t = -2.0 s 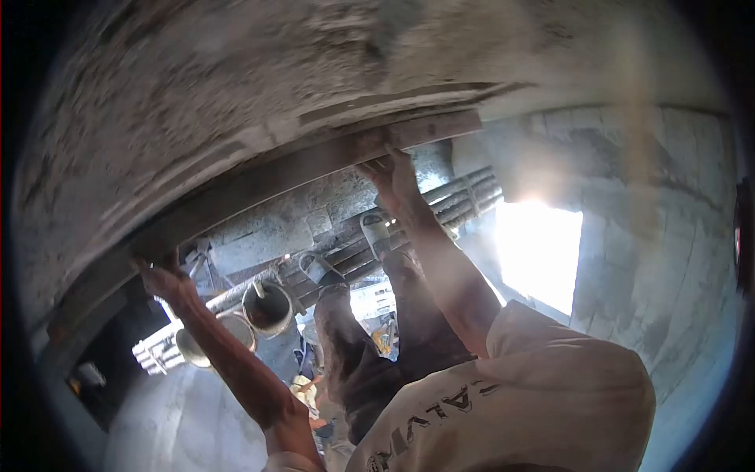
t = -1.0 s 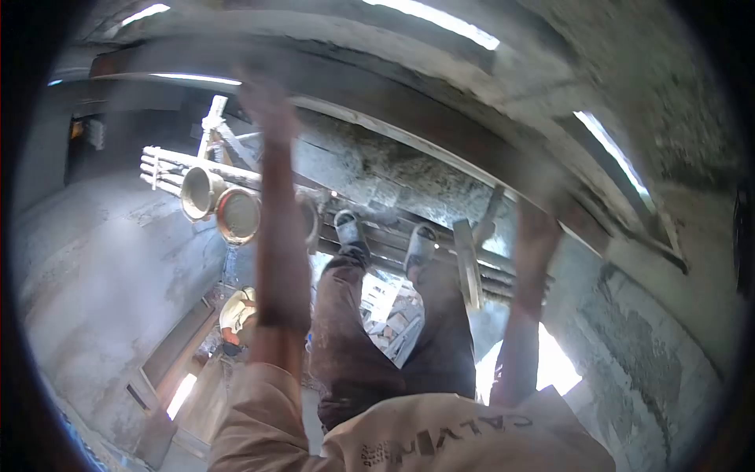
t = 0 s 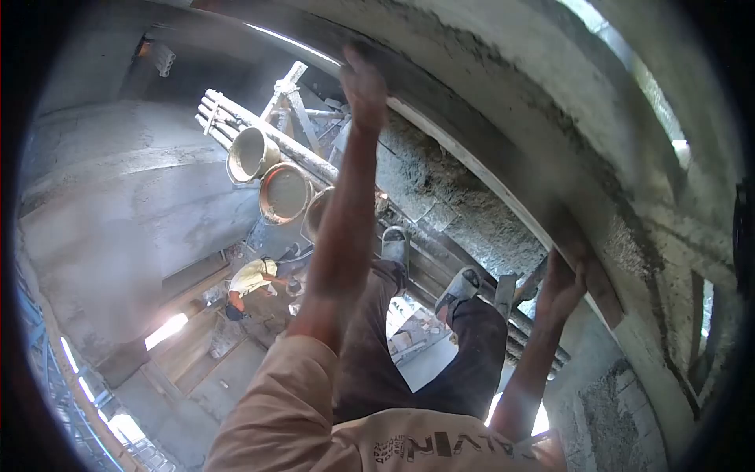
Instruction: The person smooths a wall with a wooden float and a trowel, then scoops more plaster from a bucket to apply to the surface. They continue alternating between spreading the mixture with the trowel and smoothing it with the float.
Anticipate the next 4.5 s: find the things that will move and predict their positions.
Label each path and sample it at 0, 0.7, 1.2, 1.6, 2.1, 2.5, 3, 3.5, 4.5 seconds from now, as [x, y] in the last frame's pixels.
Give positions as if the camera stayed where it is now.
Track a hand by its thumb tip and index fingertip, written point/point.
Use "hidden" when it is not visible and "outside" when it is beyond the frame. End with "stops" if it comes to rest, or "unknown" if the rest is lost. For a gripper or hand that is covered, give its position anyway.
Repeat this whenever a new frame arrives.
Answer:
long straightedge screed board: [454, 127] [465, 135] [470, 139] [461, 121] [471, 139] [470, 153] [460, 149] [463, 144] [471, 157]
left hand: [368, 62]/[363, 48] [408, 102]/[390, 80] [409, 104]/[395, 81] [449, 119]/[439, 122] [445, 128]/[439, 125] [410, 107]/[417, 106] [413, 111]/[419, 114] [429, 122]/[426, 124] [440, 135]/[435, 133]
right hand: [586, 266]/[586, 244] [577, 266]/[584, 253] [576, 265]/[582, 252] [589, 292]/[601, 283] [572, 280]/[588, 274] [555, 246]/[559, 236] [538, 229]/[545, 221] [541, 242]/[554, 236] [541, 242]/[551, 237]

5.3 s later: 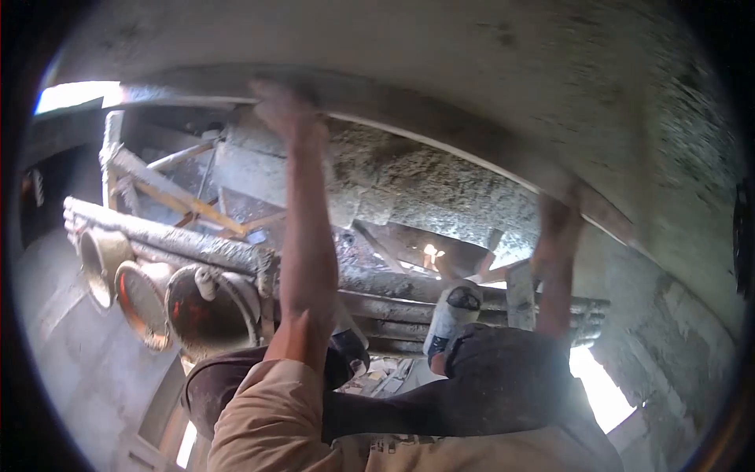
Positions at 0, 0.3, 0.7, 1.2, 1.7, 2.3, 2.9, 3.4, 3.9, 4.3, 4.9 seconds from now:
long straightedge screed board: [383, 106] [383, 115] [381, 96] [417, 31] [499, 211] [574, 283] [577, 241] [568, 256] stops
wooden plastering float: [520, 297] [520, 297] [520, 297] [520, 297] [520, 297] [520, 297] [520, 297] [520, 297] [520, 297] [496, 239] [336, 203]
left hand: [261, 81]/[275, 81] [261, 92]/[275, 91] [230, 76]/[230, 68] unknown
right hand: [542, 193]/[552, 177] [517, 175]/[513, 161] [555, 188]/[554, 170] [633, 232]/[634, 205] [639, 323]/[644, 299] [649, 368]/[654, 351] [638, 303]/[639, 288] [627, 322]/[623, 303] [518, 347]/[530, 339] [516, 295]/[527, 277] [488, 280]/[491, 268]

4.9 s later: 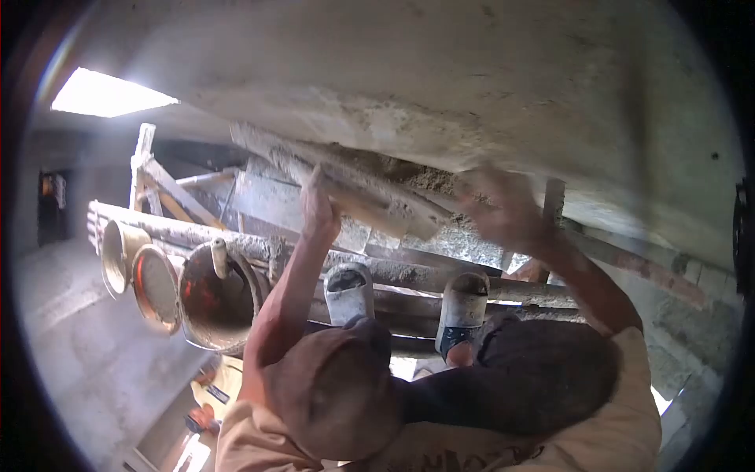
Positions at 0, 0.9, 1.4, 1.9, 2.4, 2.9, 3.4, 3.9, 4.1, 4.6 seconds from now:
wooden plastering float: [340, 183] [333, 107] [253, 92] [265, 100] [262, 99] [264, 77] [328, 104] [307, 76] [248, 63] outside
left hand: [319, 167]/[331, 164] [286, 93]/[295, 90] [214, 87]/[236, 88] [225, 90]/[248, 91] [216, 88]/[239, 85] [212, 67]/[234, 63] [287, 97]/[306, 85] [262, 63]/[282, 52] [194, 53]/[222, 38] unknown
right hand: [462, 199]/[458, 179] [583, 172]/[587, 192] [611, 172]/[604, 182] [591, 151]/[587, 161] [635, 157]/[623, 158] [634, 196]/[624, 197] [656, 241]/[649, 237] [661, 236]/[648, 221] [668, 238]/[655, 235] [669, 254]/[656, 247]

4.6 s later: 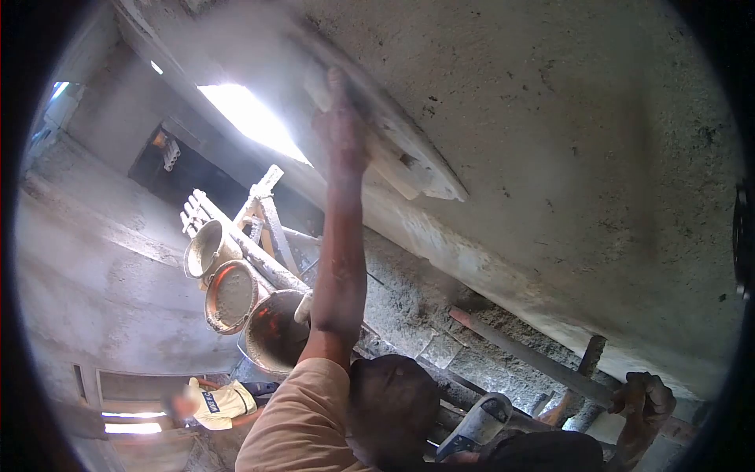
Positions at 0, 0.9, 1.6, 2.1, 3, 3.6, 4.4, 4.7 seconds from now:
wooden plastering float: [372, 118] [403, 196] [539, 210] [597, 324] [563, 404] [525, 412] hidden hidden
left hand: [334, 78]/[351, 91] [385, 183]/[394, 183] [555, 228]/[550, 213] [576, 351]/[581, 320] [534, 348]/[536, 338] [487, 322]/[479, 311] [259, 347]/[265, 348] [276, 339]/[269, 326]
right hand: [636, 387]/[631, 383] [639, 392]/[632, 389] [630, 396]/[622, 391] [596, 426]/[595, 420] [515, 447]/[533, 429] [506, 440]/[506, 431] [302, 319]/[298, 311] [306, 304]/[305, 303]

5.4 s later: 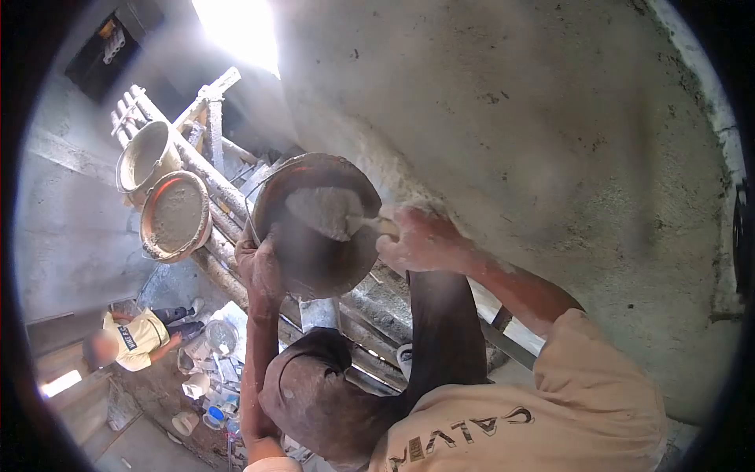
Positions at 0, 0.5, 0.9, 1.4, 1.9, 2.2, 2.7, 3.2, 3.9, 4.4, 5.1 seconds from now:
metal trowel with wooden handle: [342, 217] [335, 191] [339, 91] [328, 180] [375, 228] [377, 217] [446, 242] [400, 215] [407, 207] [382, 224] [311, 102]
dark plaster bucket with wire handle: [316, 224] [300, 231] [267, 267] [282, 207] [352, 198] [348, 214] [334, 192] [347, 194] [374, 195] [370, 192] [294, 159]
left hand: [276, 229]/[273, 206] [259, 245]/[256, 224] [233, 288]/[222, 267] [241, 200]/[252, 162] [319, 174]/[325, 139] [305, 194]/[317, 162] [288, 156]/[310, 145] [296, 180]/[317, 151] [340, 162]/[354, 132] [349, 164]/[362, 134] [229, 158]/[236, 128]
right hand: [385, 241]/[389, 227] [386, 219]/[398, 189] [357, 96]/[364, 97] [355, 207]/[342, 185] [377, 235]/[381, 218] [410, 235]/[421, 216] [502, 238]/[494, 225] [432, 228]/[429, 208] [415, 225]/[417, 204] [381, 223]/[389, 207] [444, 115]/[441, 97]

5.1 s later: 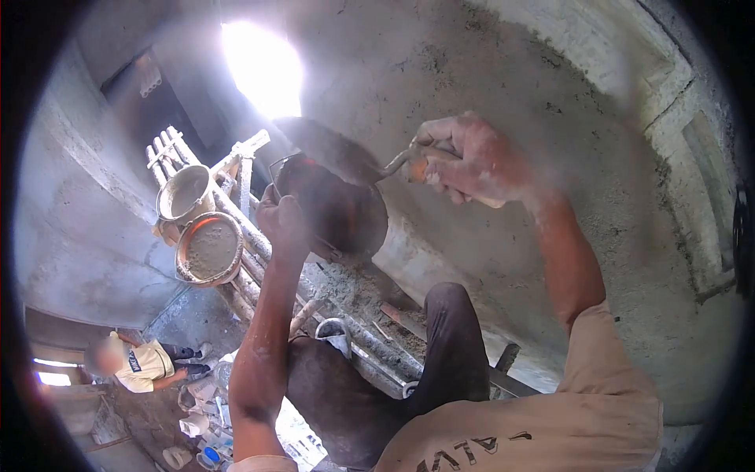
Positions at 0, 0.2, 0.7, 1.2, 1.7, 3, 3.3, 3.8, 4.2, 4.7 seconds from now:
metal trowel with wooden handle: [366, 165] [429, 108] [378, 215] [395, 210] [381, 245] [396, 224] [401, 223] [401, 213] [389, 254] [441, 273]
dark plaster bucket with wire handle: [333, 205] [321, 212] [365, 224] [371, 223] [368, 211] [390, 218] [385, 228] [380, 230] [386, 223] [320, 197]
left hand: [290, 197]/[295, 178] [282, 205]/[290, 191] [333, 194]/[339, 189] [358, 198]/[361, 181] [334, 191]/[335, 172] [360, 196]/[366, 178] [362, 205]/[369, 188] [368, 211]/[376, 190] [361, 201]/[366, 183] [287, 188]/[283, 173]
right hand: [419, 172]/[422, 164] [452, 111]/[450, 112] [391, 235]/[386, 208] [401, 235]/[399, 218] [381, 249]/[384, 239] [403, 253]/[398, 235] [413, 251]/[406, 234] [411, 236]/[405, 214] [388, 259]/[390, 251] [469, 298]/[470, 284]

